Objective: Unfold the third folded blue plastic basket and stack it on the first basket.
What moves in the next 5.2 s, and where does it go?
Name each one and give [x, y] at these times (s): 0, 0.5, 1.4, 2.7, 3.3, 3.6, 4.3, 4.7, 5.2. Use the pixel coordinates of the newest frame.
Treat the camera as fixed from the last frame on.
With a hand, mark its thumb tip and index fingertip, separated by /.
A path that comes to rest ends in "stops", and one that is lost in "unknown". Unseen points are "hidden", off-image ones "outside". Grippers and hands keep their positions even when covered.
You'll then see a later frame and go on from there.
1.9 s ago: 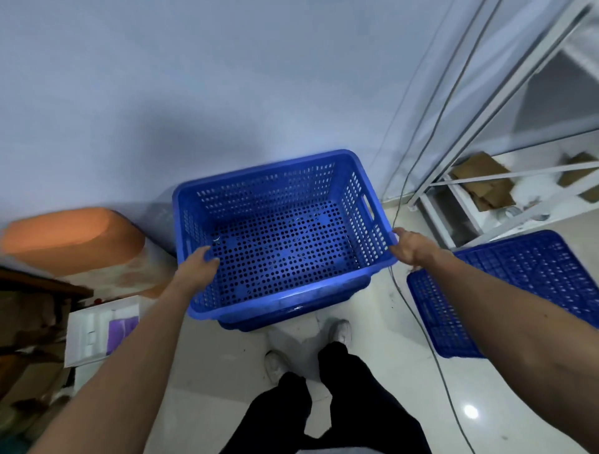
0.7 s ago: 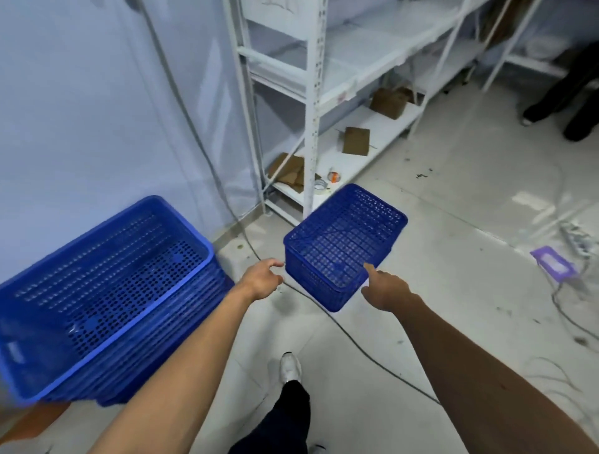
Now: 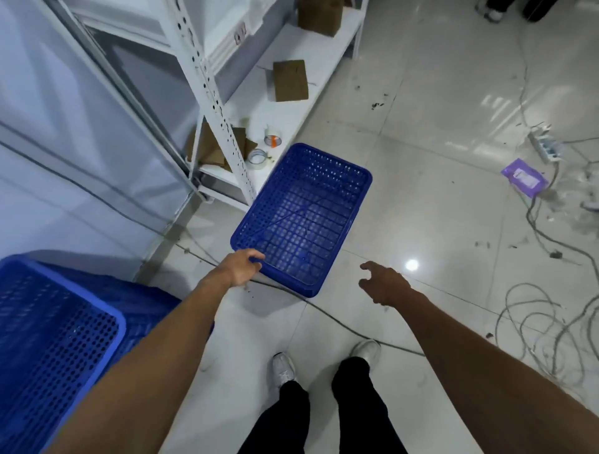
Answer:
blue perforated plastic basket: [302, 218] [302, 218] [302, 216] [376, 243] [392, 247] [409, 248] [398, 236] [371, 235] [372, 237]
left hand: [259, 264]/[266, 259] [267, 236]/[261, 229] [266, 221]/[249, 198] [340, 248]/[328, 235] [349, 248]/[342, 247] [378, 256]/[361, 244] [398, 245]/[382, 233] [338, 234]/[335, 228] [333, 237]/[334, 235]
right hand: [359, 281]/[359, 268] [335, 255]/[334, 253] [335, 244]/[343, 242] [418, 271]/[425, 270] [443, 264]/[449, 268] [455, 258]/[461, 262] [397, 230]/[397, 236] [395, 237]/[403, 233] [415, 247]/[408, 260]

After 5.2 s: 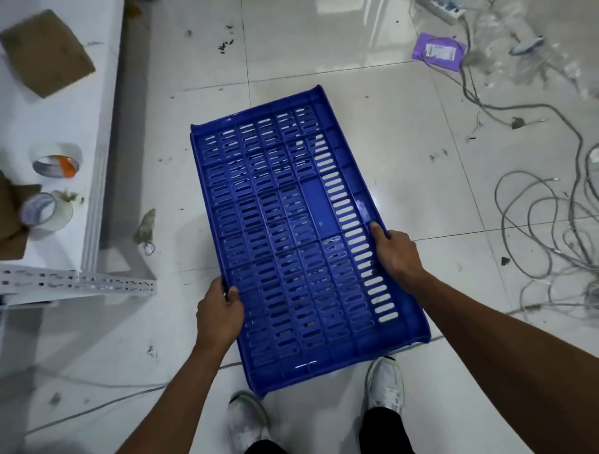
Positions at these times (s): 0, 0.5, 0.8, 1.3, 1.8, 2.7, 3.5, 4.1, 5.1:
blue perforated plastic basket: [301, 239] [348, 220] [368, 215] [327, 211] [305, 215] [285, 250] [280, 244] [285, 243] [407, 376]
left hand: [233, 285]/[235, 276] [268, 242]/[269, 233] [299, 246]/[296, 239] [336, 230]/[321, 199] [316, 228]/[280, 206] [220, 295]/[207, 283] [214, 278]/[188, 277] [214, 271]/[205, 266] outside
right hand: [375, 222]/[374, 245] [413, 208]/[417, 239] [432, 204]/[442, 234] [371, 221]/[392, 220] [309, 256]/[312, 230] [366, 237]/[375, 247] [352, 201]/[363, 208] [350, 200]/[359, 203] outside

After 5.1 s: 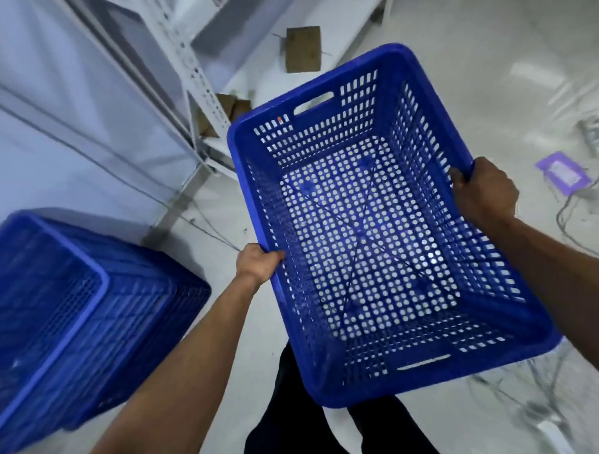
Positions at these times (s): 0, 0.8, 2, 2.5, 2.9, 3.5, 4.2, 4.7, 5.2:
blue perforated plastic basket: [374, 229] [193, 303] outside outside outside outside outside outside outside
left hand: [284, 254]/[277, 257] [85, 402]/[88, 419] outside outside outside outside outside outside outside
right hand: [459, 168]/[472, 179] [214, 142]/[246, 137] outside outside outside outside outside outside outside

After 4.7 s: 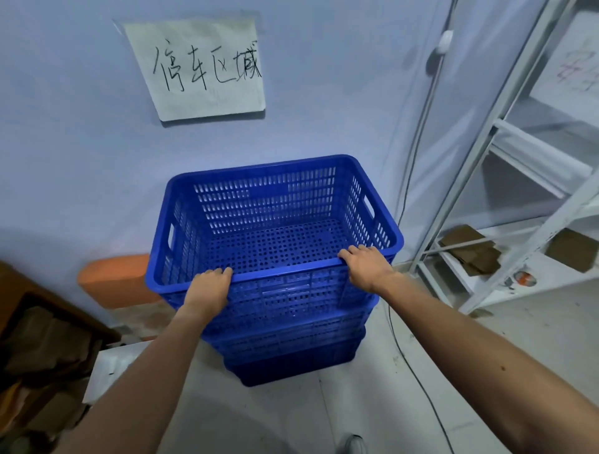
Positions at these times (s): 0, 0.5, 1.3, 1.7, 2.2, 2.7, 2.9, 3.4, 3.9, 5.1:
blue perforated plastic basket: [276, 245] [284, 240] [286, 238] [288, 234] [294, 232] [292, 235] [292, 238] [289, 247] [286, 236] [286, 236]
left hand: [224, 292]/[228, 272] [230, 290]/[233, 283] [227, 292]/[234, 280] [232, 293]/[234, 282] [267, 279]/[235, 282] [265, 280]/[230, 279] [261, 286]/[238, 265] [226, 305]/[209, 282] [247, 329]/[234, 296] [240, 348]/[220, 347]
right hand: [350, 268]/[342, 254] [351, 263]/[356, 254] [347, 263]/[356, 251] [351, 268]/[359, 254] [352, 269]/[359, 257] [350, 272]/[359, 258] [348, 269]/[358, 255] [342, 274]/[354, 256] [331, 282]/[336, 253] [355, 326]/[367, 322]

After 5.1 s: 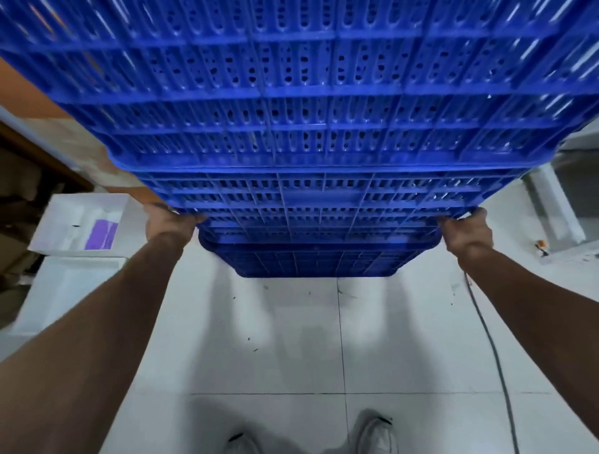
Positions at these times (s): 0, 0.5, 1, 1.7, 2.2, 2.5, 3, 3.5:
blue perforated plastic basket: [318, 70] [320, 71] [322, 69] [317, 71] [314, 63] [310, 60] [307, 49] [307, 49]
left hand: [211, 209]/[180, 202] [202, 213]/[195, 191] [196, 208]/[184, 201] [194, 218]/[172, 207] [193, 217]/[179, 208] [193, 218]/[186, 217] [211, 220]/[205, 226] [208, 262]/[201, 256]
right hand: [441, 215]/[465, 214] [450, 214]/[474, 217] [450, 210]/[460, 209] [442, 220]/[456, 218] [442, 221]/[456, 218] [441, 216]/[456, 214] [433, 217]/[452, 229] [472, 228]/[485, 249]

